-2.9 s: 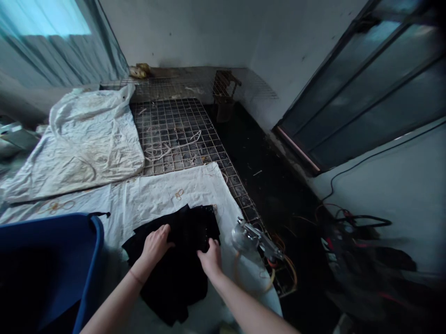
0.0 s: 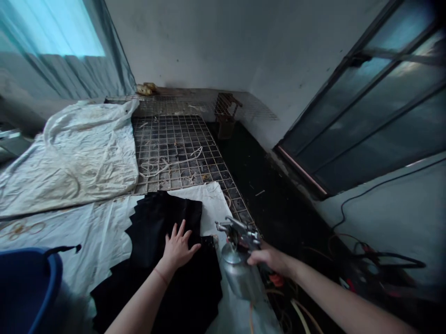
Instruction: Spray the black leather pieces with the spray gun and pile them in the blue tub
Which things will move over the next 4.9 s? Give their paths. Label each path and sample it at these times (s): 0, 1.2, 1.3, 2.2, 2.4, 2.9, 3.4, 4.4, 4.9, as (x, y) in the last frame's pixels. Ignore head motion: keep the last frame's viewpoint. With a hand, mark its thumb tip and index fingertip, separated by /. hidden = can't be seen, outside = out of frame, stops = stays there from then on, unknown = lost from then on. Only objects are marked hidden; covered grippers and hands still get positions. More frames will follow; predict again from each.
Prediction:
metal spray gun: (238, 252) (216, 234) (217, 234) (216, 233) (216, 226) (214, 227) (218, 230) (217, 233) (215, 224)
right hand: (250, 260)/(238, 249) (218, 230)/(209, 228) (219, 231)/(208, 228) (218, 232)/(211, 227) (216, 227)/(210, 223) (216, 224)/(210, 220) (218, 227)/(210, 223) (215, 234)/(210, 231) (213, 222)/(207, 218)

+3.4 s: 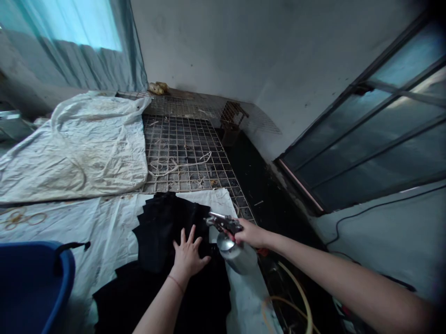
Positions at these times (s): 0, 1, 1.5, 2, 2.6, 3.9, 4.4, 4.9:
metal spray gun: (231, 238) (228, 241) (227, 231) (227, 234) (229, 245) (282, 278) stops
left hand: (208, 259)/(202, 240) (208, 258)/(202, 240) (208, 257)/(201, 239) (208, 257)/(201, 239) (208, 256)/(201, 239) (174, 216)/(174, 195) (172, 216)/(170, 200) (197, 237)/(199, 229)
right hand: (237, 236)/(228, 231) (233, 243)/(227, 239) (231, 230)/(224, 225) (229, 233)/(222, 229) (242, 255)/(232, 249) (300, 299)/(293, 290) unknown

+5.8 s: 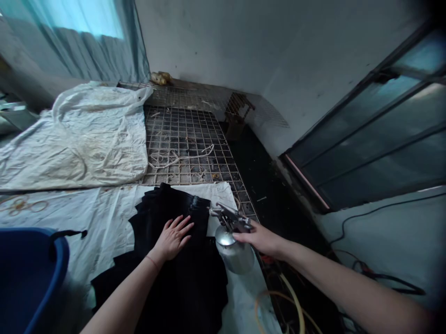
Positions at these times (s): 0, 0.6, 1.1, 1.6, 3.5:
metal spray gun: (233, 235) (222, 230) (218, 224) (218, 228) (278, 278)
left hand: (190, 236)/(195, 224) (190, 236)/(195, 224) (189, 236)/(195, 224) (189, 236)/(195, 224) (175, 211)/(175, 195)
right hand: (233, 235)/(228, 222) (222, 229)/(219, 222) (218, 228)/(213, 220) (217, 226)/(213, 219) (300, 296)/(290, 285)

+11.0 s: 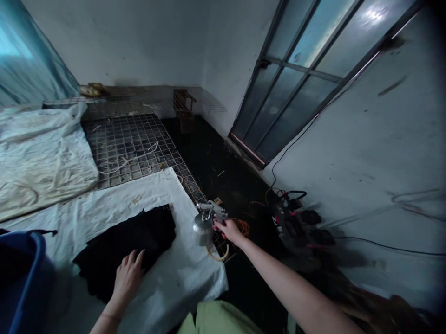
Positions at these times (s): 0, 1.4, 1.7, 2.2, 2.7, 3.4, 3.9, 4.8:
metal spray gun: (207, 223) (189, 258) stops
left hand: (137, 268)/(144, 252) (126, 279)/(132, 263) (117, 264)/(121, 250) (132, 231)/(131, 224) (127, 239)/(129, 235) (128, 233)/(128, 231) (119, 239)/(115, 229) (115, 238)/(118, 237)
right hand: (214, 222)/(212, 221) (209, 263)/(207, 260) (219, 267)/(207, 262) (164, 220)/(160, 219) (154, 227)/(153, 223) (151, 219)/(148, 215) (144, 220)/(146, 213) (137, 229)/(137, 226)

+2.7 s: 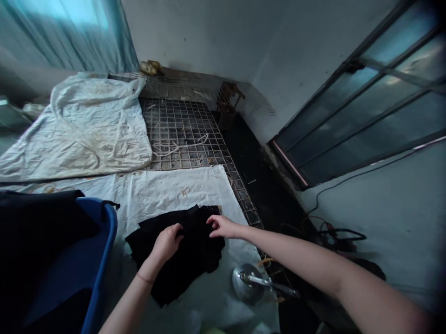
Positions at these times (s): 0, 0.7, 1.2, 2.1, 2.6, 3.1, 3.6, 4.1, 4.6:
left hand: (181, 236)/(182, 231) (180, 228)/(179, 225) (171, 232)/(167, 219) (171, 232)/(173, 231) (181, 229)/(182, 214) (181, 229)/(180, 217) (182, 232)/(185, 229) (185, 230)/(185, 219) (185, 229)/(183, 218)
right hand: (210, 231)/(208, 225) (205, 220)/(203, 214) (196, 218)/(198, 211) (200, 231)/(200, 228) (210, 222)/(210, 218) (207, 224)/(210, 219) (214, 229)/(212, 219) (215, 228)/(214, 224) (211, 230)/(213, 225)

